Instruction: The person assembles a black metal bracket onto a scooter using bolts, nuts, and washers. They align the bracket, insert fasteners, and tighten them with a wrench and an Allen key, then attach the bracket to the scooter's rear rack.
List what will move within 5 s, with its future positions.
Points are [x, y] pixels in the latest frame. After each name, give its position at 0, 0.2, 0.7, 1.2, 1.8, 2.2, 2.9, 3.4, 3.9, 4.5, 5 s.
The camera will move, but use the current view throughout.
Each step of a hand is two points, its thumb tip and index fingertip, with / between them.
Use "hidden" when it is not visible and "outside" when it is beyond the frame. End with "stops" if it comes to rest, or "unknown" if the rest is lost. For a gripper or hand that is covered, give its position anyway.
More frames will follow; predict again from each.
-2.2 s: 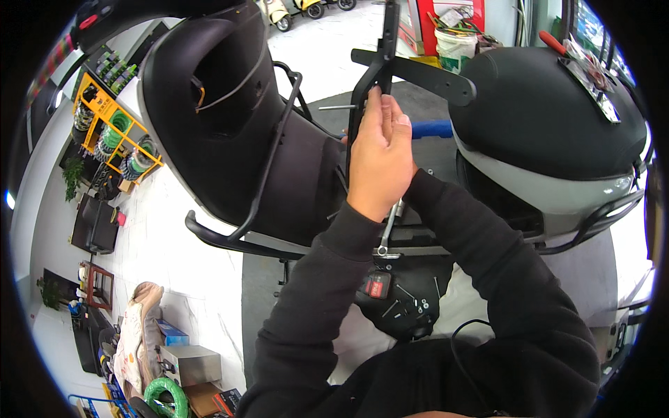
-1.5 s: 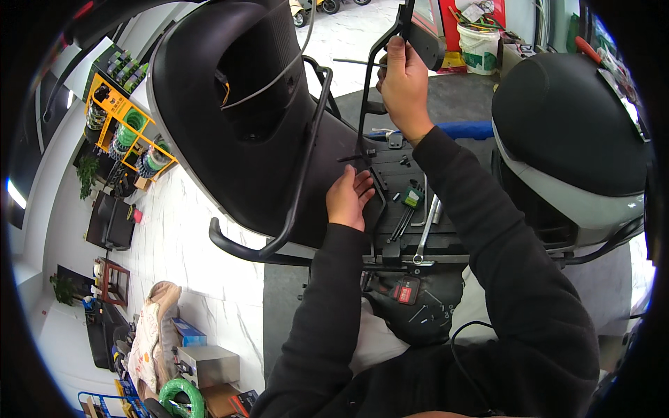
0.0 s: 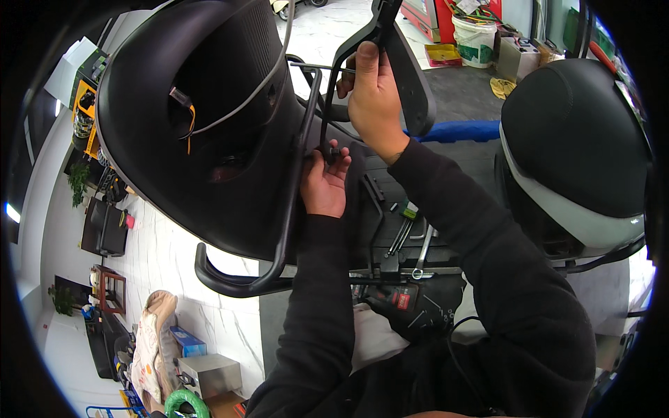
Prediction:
black metal cross-shaped bracket: [358, 54] [351, 55] [370, 54] [367, 59] [374, 42] [367, 46] [352, 51] [348, 50] [340, 56] [342, 55] [348, 54]
left hand: [314, 151]/[325, 144] [316, 152]/[326, 144] [320, 152]/[330, 146] [325, 148]/[340, 144] [321, 149]/[334, 143] [314, 146]/[320, 135] [309, 149]/[318, 135] [311, 157]/[316, 135] [304, 159]/[316, 139] [308, 156]/[319, 137] [312, 154]/[327, 137]
right hand: [368, 46]/[355, 56] [347, 50]/[347, 57] [388, 38]/[374, 54] [404, 23]/[388, 44] [398, 26]/[380, 49] [389, 32]/[368, 45] [357, 37]/[345, 50] [352, 28]/[346, 38] [350, 51]/[355, 51] [344, 51]/[342, 48] [342, 50]/[344, 52]

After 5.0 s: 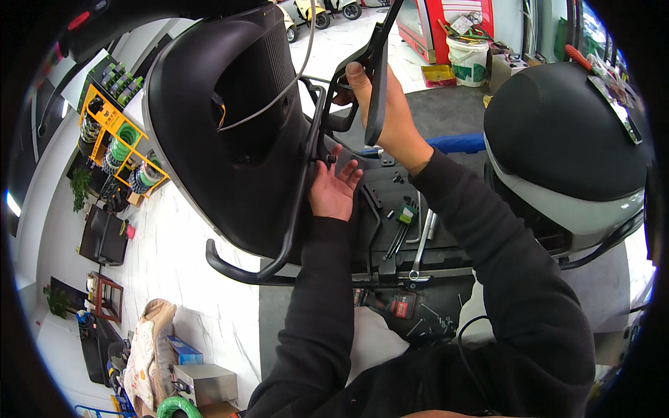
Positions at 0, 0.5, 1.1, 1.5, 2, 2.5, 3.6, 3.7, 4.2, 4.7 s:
black metal cross-shaped bracket: [350, 73] [353, 66] [332, 82] [333, 81] [332, 78] [333, 78] [375, 69] [374, 68] [344, 84] [362, 83]
left hand: [317, 162]/[330, 149] [329, 162]/[341, 149] [335, 162]/[346, 151] [334, 162]/[346, 150] [323, 160]/[334, 148] [322, 160]/[333, 147] [337, 161]/[346, 149] [334, 163]/[343, 152] [313, 167]/[321, 153] [311, 165]/[326, 157]
right hand: [346, 69]/[347, 71] [347, 60]/[347, 65] [326, 74]/[328, 72] [324, 71]/[327, 70] [324, 64]/[326, 63] [325, 59]/[327, 62] [376, 50]/[375, 61] [382, 51]/[377, 62] [353, 57]/[359, 73] [381, 59]/[371, 83]

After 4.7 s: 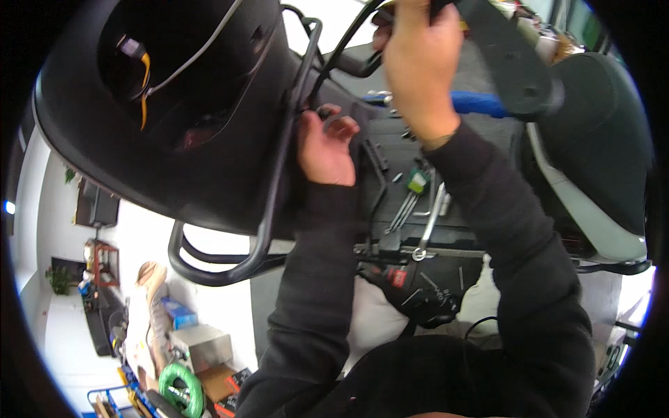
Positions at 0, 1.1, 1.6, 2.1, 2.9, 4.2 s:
black metal cross-shaped bracket: [378, 13] [330, 25] [293, 28] outside [443, 167] [457, 168]
left hand: [300, 118]/[321, 106] [297, 115]/[317, 99] [286, 117]/[317, 104] [369, 136]/[367, 144] [448, 237]/[435, 251] [467, 205]/[465, 214]
right hand: outside/[395, 12] outside outside outside/[429, 3] [444, 176]/[449, 183] [491, 288]/[491, 267]

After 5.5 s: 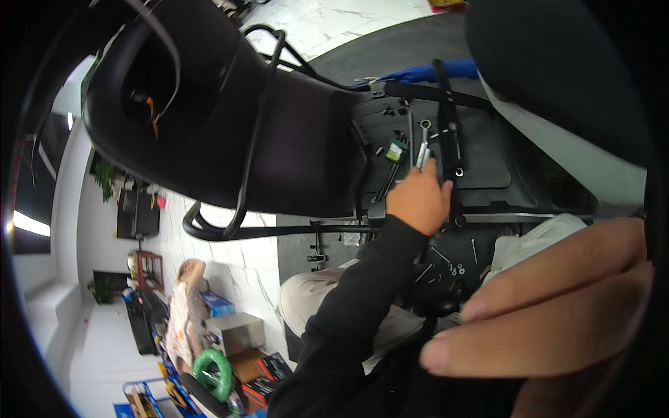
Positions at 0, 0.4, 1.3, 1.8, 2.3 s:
left hand: [447, 187]/[430, 167] [140, 412]/[51, 296] outside [428, 304]/[439, 284] [421, 297]/[428, 282]
right hand: [493, 358]/[488, 353] [465, 345]/[447, 345] [416, 267]/[409, 244] [468, 267]/[469, 254] [447, 298]/[458, 279]

